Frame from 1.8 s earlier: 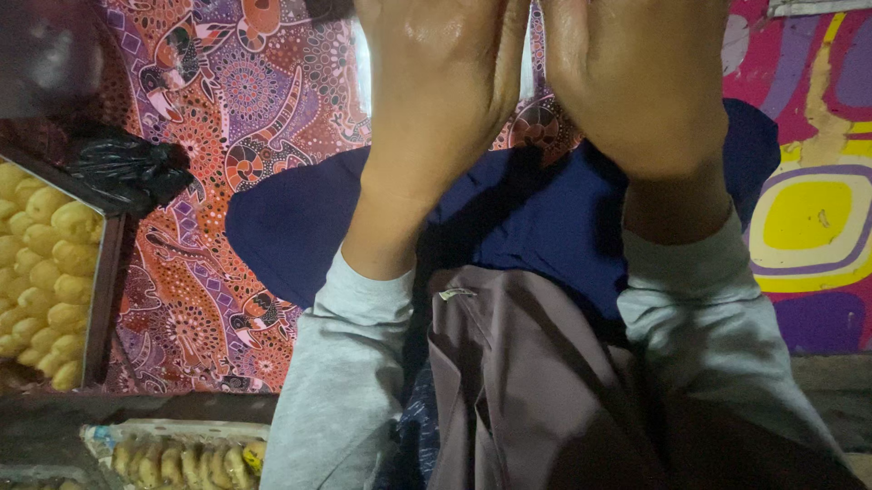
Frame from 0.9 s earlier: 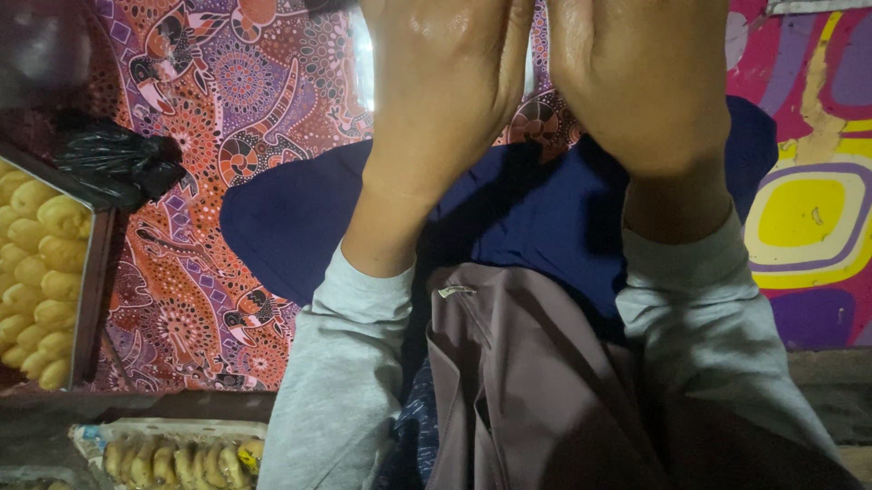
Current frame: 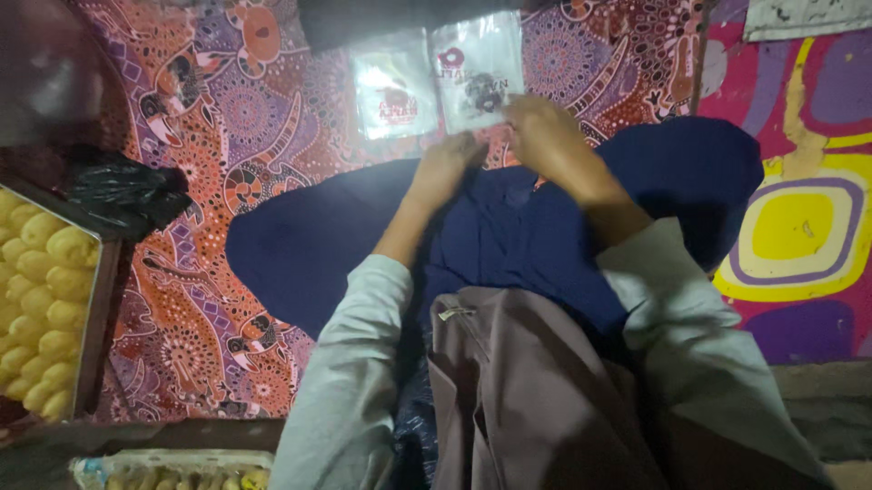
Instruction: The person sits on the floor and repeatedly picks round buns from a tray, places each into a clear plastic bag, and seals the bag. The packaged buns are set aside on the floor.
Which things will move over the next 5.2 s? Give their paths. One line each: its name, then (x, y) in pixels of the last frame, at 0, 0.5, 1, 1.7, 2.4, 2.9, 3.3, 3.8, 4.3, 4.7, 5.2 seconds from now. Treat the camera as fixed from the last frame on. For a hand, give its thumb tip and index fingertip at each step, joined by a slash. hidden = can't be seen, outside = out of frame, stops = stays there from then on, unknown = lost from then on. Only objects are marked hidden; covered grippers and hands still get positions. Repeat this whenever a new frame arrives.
round yellow bun: hidden hidden hidden (558, 58) (353, 216) (353, 265) (344, 249) (335, 251) (374, 245) (342, 245) (589, 109)
clear printed plastic bag: (480, 75) (478, 134) (505, 66) (466, 27) (362, 202) (353, 254) (345, 239) (337, 243) (372, 240) (340, 245) (586, 109)
left hand: (467, 161)/(484, 139) (462, 127)/(464, 121) (493, 124)/(456, 74) outside (331, 226)/(333, 217) (317, 244)/(324, 233) (312, 247)/(321, 237) (304, 251)/(306, 240) (317, 241)/(331, 231) (310, 269)/(315, 272) (454, 21)/(438, 22)
right hand: (507, 132)/(502, 107) (491, 132)/(486, 120) (502, 109)/(510, 55) (527, 99)/(597, 21) (368, 223)/(361, 204) (317, 250)/(289, 234) (345, 224)/(321, 208) (377, 220)/(361, 196) (367, 201)/(352, 210) (366, 216)/(379, 220) (616, 76)/(613, 71)

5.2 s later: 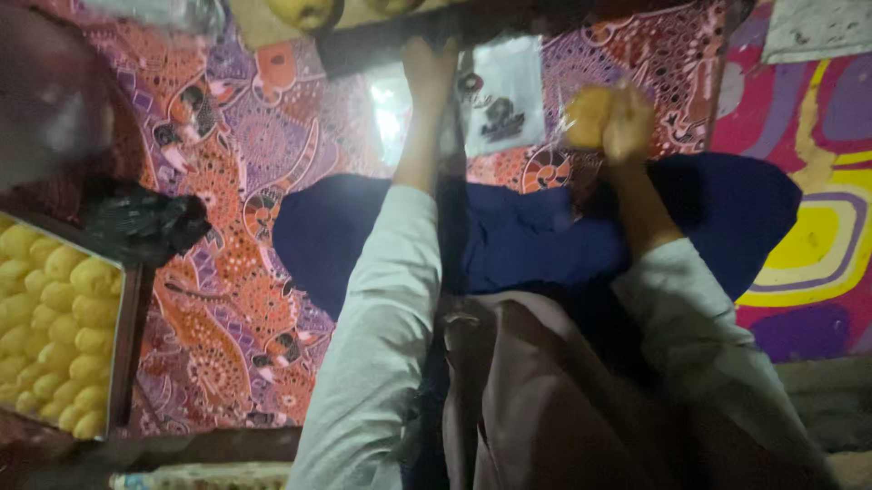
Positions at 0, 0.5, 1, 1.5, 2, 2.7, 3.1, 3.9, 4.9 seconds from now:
round yellow bun: (589, 118) (573, 139) (573, 139) (573, 139) (573, 139) (573, 139) (573, 139) (573, 139) (599, 149)
round yellow bun: hidden hidden hidden outside (523, 8) (350, 288) (339, 282) (344, 262) (512, 157)
clear printed plastic bag: (586, 118) (574, 140) (574, 140) (574, 140) (574, 140) (574, 140) (574, 140) (574, 140) (598, 149)
clear printed plastic bag: (500, 95) (494, 91) (534, 70) (461, 14) (517, 24) (355, 278) (343, 265) (344, 263) (510, 157)
left hand: (450, 36)/(434, 37) (471, 69)/(467, 61) (517, 57)/(488, 2) (422, 15)/outside (519, 81)/(458, 1) (324, 269)/(322, 253) (323, 282)/(322, 266) (322, 297)/(330, 305) (475, 182)/(477, 180)
right hand: (614, 85)/(611, 80) (514, 78)/(513, 66) (531, 114)/(535, 71) outside (502, 56)/outside (340, 281)/(315, 268) (378, 252)/(360, 214) (377, 229)/(398, 234) (562, 132)/(575, 110)

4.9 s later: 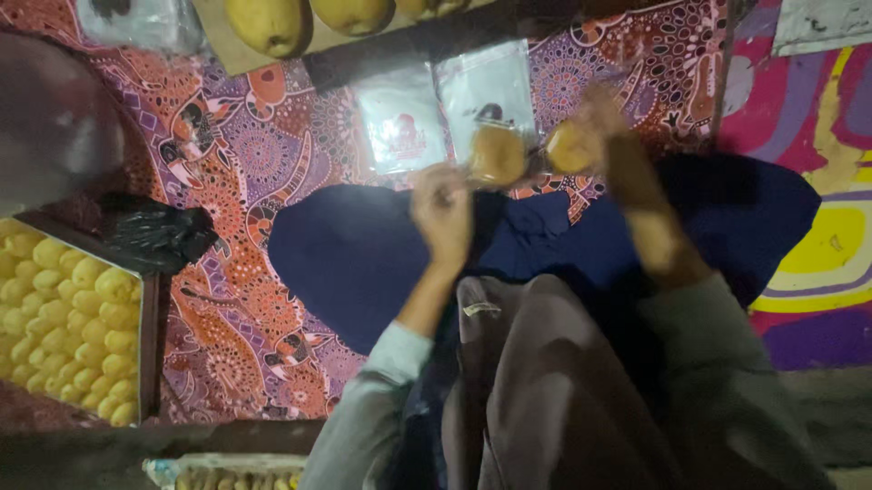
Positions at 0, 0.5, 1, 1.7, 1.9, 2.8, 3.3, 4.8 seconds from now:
round yellow bun: (572, 146) (642, 51) stops
round yellow bun: (497, 154) (584, 113) stops
round yellow bun: hidden outside outside hidden hidden hidden hidden (371, 262)
clear printed plastic bag: (571, 146) (641, 52) stops
clear printed plastic bag: (496, 154) (583, 113) stops
clear printed plastic bag: (485, 95) (510, 112) (515, 47) (518, 34) (507, 57) (499, 43) outside (387, 249)
left hand: (461, 181)/(462, 179) (510, 112)/(501, 94) (500, 35)/(494, 20) (503, 57)/(506, 43) (507, 43)/(511, 29) outside outside (352, 249)/(354, 238)
right hand: (550, 126)/(564, 101) (548, 78)/(578, 13) (562, 77)/(560, 53) (564, 79)/(576, 20) (619, 21)/outside (533, 69)/(538, 52) unknown

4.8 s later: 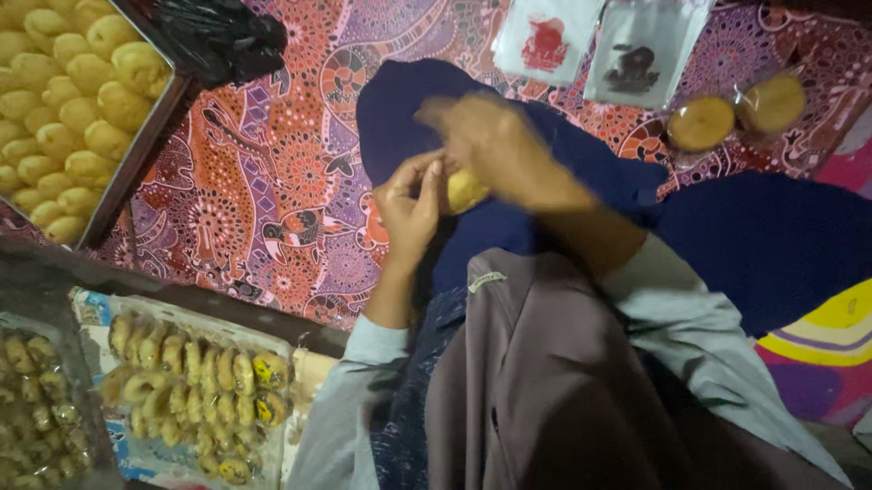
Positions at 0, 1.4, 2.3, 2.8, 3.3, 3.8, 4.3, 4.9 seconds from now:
round yellow bun: (465, 189) (436, 154) (442, 222) (447, 220) (449, 202) (454, 213) (440, 195) (447, 162)
clear printed plastic bag: (463, 181) (440, 152) (454, 212) (454, 198) (449, 200) (444, 193) (434, 182) (445, 164)
left hand: (429, 165)/(434, 153) (396, 175)/(403, 182) (402, 179)/(409, 192) (418, 153)/(418, 171) (431, 139)/(422, 133) (442, 178)/(450, 166) (416, 141)/(424, 129) (421, 168)/(400, 137)
right hand: (459, 155)/(443, 125) (493, 127)/(488, 148) (470, 181)/(466, 194) (485, 170)/(503, 183) (471, 182)/(465, 184) (433, 168)/(430, 119) (441, 134)/(437, 120) (468, 169)/(453, 117)

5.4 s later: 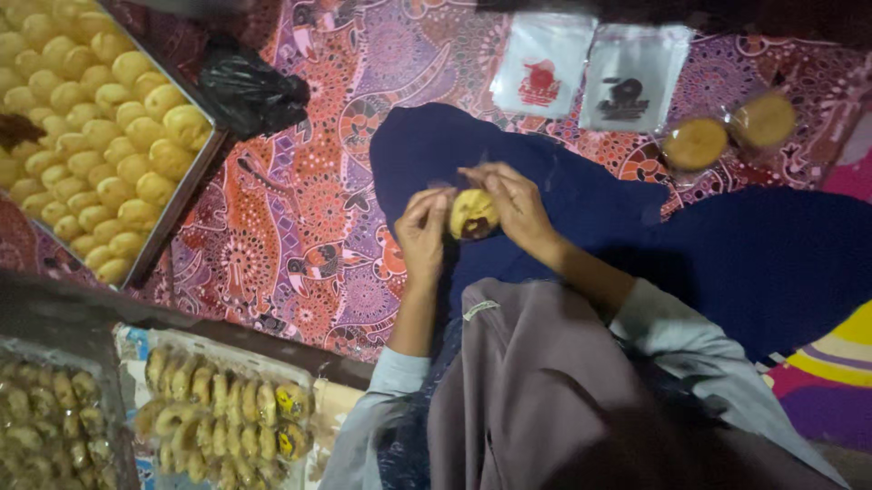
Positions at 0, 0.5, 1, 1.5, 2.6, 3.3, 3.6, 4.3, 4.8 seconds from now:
round yellow bun: (473, 214) (471, 177) (772, 132) outside stops
round yellow bun: outside outside outside outside outside outside (706, 14) (618, 100) (577, 103)
clear printed plastic bag: (471, 208) (472, 177) (768, 132) outside stops
clear printed plastic bag: (634, 78) (634, 78) (634, 78) (670, 83) (749, 53) (568, 41) (544, 23) (507, 31) (527, 32)
left hand: (440, 195)/(451, 189) (444, 189)/(444, 197) (628, 71)/(630, 48) (653, 103)/(661, 91) (738, 87)/(753, 30) (532, 1)/outside outside (467, 2)/outside (502, 20)/outside
right hand: (489, 176)/(473, 173) (503, 168)/(510, 166) (757, 122)/(785, 102) (694, 90)/(717, 72) (736, 100)/(765, 55) outside (666, 22)/outside (591, 143)/(651, 66) (577, 150)/(609, 74)

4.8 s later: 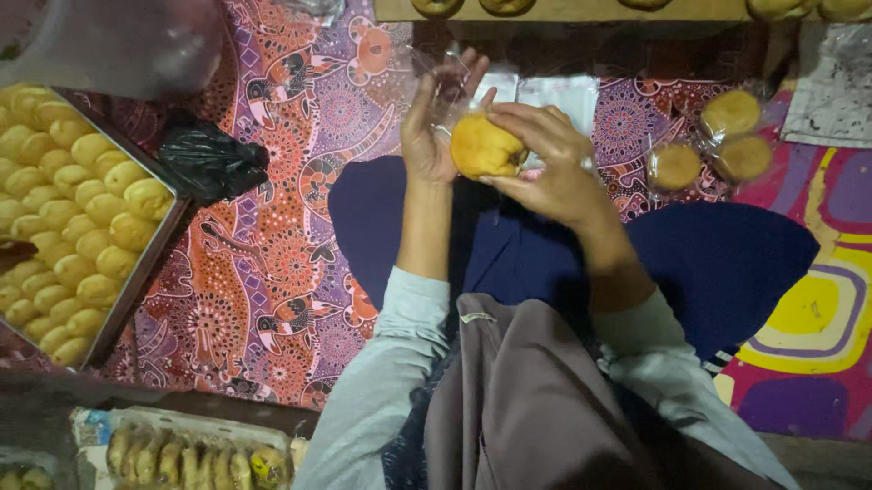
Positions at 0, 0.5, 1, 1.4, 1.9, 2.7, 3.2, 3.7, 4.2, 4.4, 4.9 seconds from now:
round yellow bun: (486, 146) (540, 160) (510, 143) (493, 155) (517, 191) (487, 160) (522, 161) (525, 194) (508, 139) (541, 106) (519, 108)
clear printed plastic bag: (439, 93) (446, 112) (442, 106) (456, 121) (430, 128) (461, 120) (457, 138) (450, 131) (501, 89) (525, 107) (506, 102)
left hand: (413, 85)/(436, 61) (416, 93)/(432, 77) (414, 99)/(428, 71) (425, 106)/(435, 82) (415, 113)/(425, 93) (430, 129)/(431, 95) (425, 132)/(441, 106) (423, 124)/(433, 102) (479, 138)/(484, 115) (530, 162)/(505, 141) (535, 191)/(528, 158)
right hand: (492, 184)/(501, 119) (521, 188)/(547, 123) (502, 183)/(524, 127) (502, 203)/(514, 147) (507, 216)/(524, 160) (485, 201)/(501, 146) (517, 191)/(526, 141) (524, 231)/(536, 182) (511, 172)/(538, 121) (522, 142)/(554, 88) (522, 144)/(537, 91)

